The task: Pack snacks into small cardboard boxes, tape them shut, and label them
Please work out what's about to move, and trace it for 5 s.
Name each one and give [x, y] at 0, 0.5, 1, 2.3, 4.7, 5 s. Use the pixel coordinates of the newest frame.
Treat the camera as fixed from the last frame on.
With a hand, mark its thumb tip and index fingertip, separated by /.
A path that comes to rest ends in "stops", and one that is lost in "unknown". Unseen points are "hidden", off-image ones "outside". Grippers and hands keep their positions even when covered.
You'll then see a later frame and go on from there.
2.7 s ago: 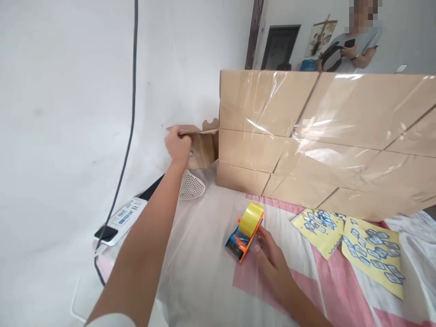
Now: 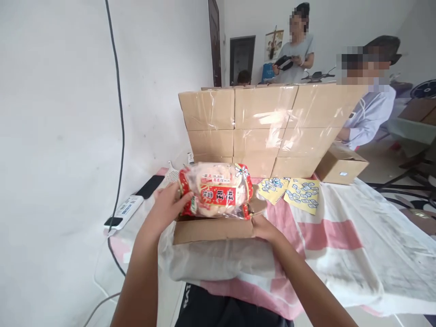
orange and blue tape dispenser with yellow roll: hidden hidden [238, 187] hidden [221, 179] [260, 170]
small cardboard box: [215, 223] [216, 222] [212, 226] [220, 204] [195, 219] [218, 216]
red and clear rice cracker packet: [216, 190] [213, 195] [214, 212] [217, 196] hidden hidden
left hand: [190, 192]/[187, 192] [188, 207]/[180, 216] [191, 217]/[195, 218] [197, 204]/[198, 184] [185, 241]/[181, 218] [222, 227]/[223, 211]
right hand: [236, 232]/[233, 200] [237, 230]/[238, 193] [236, 234]/[238, 193] [247, 189]/[245, 170] [225, 165]/[224, 171] [278, 153]/[270, 156]

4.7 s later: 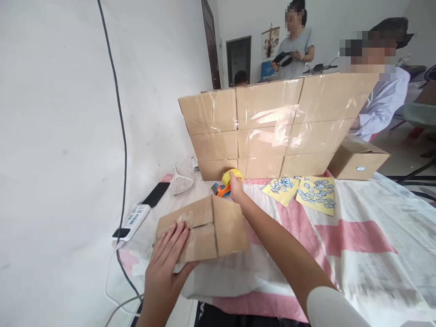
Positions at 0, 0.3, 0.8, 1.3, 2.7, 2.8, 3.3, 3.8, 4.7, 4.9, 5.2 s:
orange and blue tape dispenser with yellow roll: [227, 183] [268, 171] [265, 165] [267, 162] hidden hidden hidden [261, 169] [267, 165] [269, 164] [278, 161]
small cardboard box: [202, 229] [226, 224] [246, 195] stops
left hand: [193, 253]/[187, 229] [232, 235]/[232, 218] [253, 173]/[254, 174] [264, 173]/[265, 177] [269, 193]/[251, 175] [268, 196]/[251, 180] [269, 210]/[250, 199] [273, 229]/[270, 232] [274, 212]/[270, 231] [276, 221]/[276, 233] [254, 226]/[255, 238]
right hand: [230, 168]/[230, 174] [286, 152]/[278, 155] [272, 134]/[262, 149] [274, 138]/[265, 152] unknown

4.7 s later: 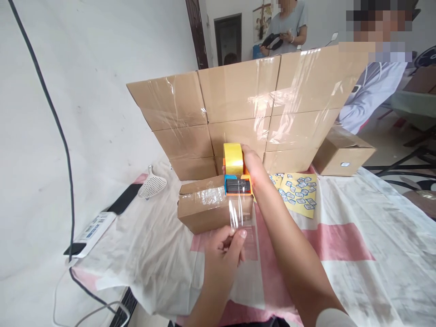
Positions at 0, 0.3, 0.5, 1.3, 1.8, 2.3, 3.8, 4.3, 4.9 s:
orange and blue tape dispenser with yellow roll: [237, 166] [239, 165] [247, 162] [141, 221] [144, 220] stops
small cardboard box: [213, 203] [213, 203] [213, 203] [213, 203] [213, 203] [213, 203] [215, 194] stops
left hand: [240, 225]/[235, 248] [247, 230]/[246, 244] [222, 238]/[223, 252] [115, 280]/[113, 301] [130, 268]/[130, 291] [180, 251]/[174, 276] [192, 202]/[190, 184] [204, 211]/[208, 197] [208, 207]/[209, 196]

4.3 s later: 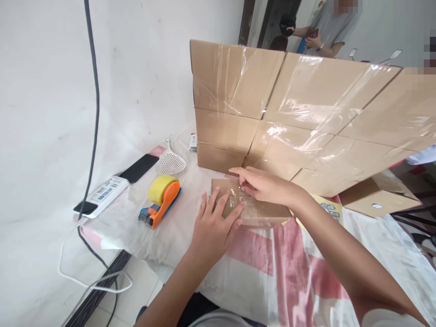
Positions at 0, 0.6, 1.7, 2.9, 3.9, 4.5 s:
small cardboard box: [251, 203] [244, 199] [231, 187] [233, 197] [241, 197] [241, 197]
left hand: [237, 218]/[244, 204] [243, 215]/[244, 203] [219, 182]/[208, 162] [213, 190]/[212, 172] [265, 252]/[277, 255] [321, 217]/[320, 226]
right hand: [244, 186]/[229, 171] [242, 182]/[250, 160] [348, 221]/[339, 215] [326, 214]/[328, 216] [322, 215]/[325, 209] [342, 214]/[342, 214]

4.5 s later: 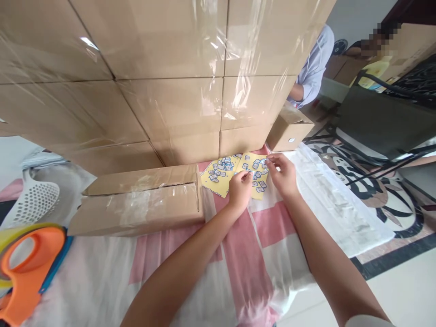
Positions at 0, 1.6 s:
small blue and white label sticker: [268, 162] [206, 191]
left hand: [253, 172]/[255, 181] [87, 200]/[89, 177]
right hand: [266, 161]/[267, 160] [208, 189]/[208, 188]

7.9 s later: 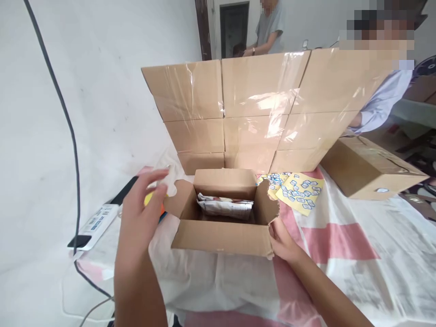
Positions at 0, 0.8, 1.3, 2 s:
left hand: [174, 186]/[176, 178] [198, 212]/[207, 197] [216, 223]/[221, 205] [222, 222]/[225, 208]

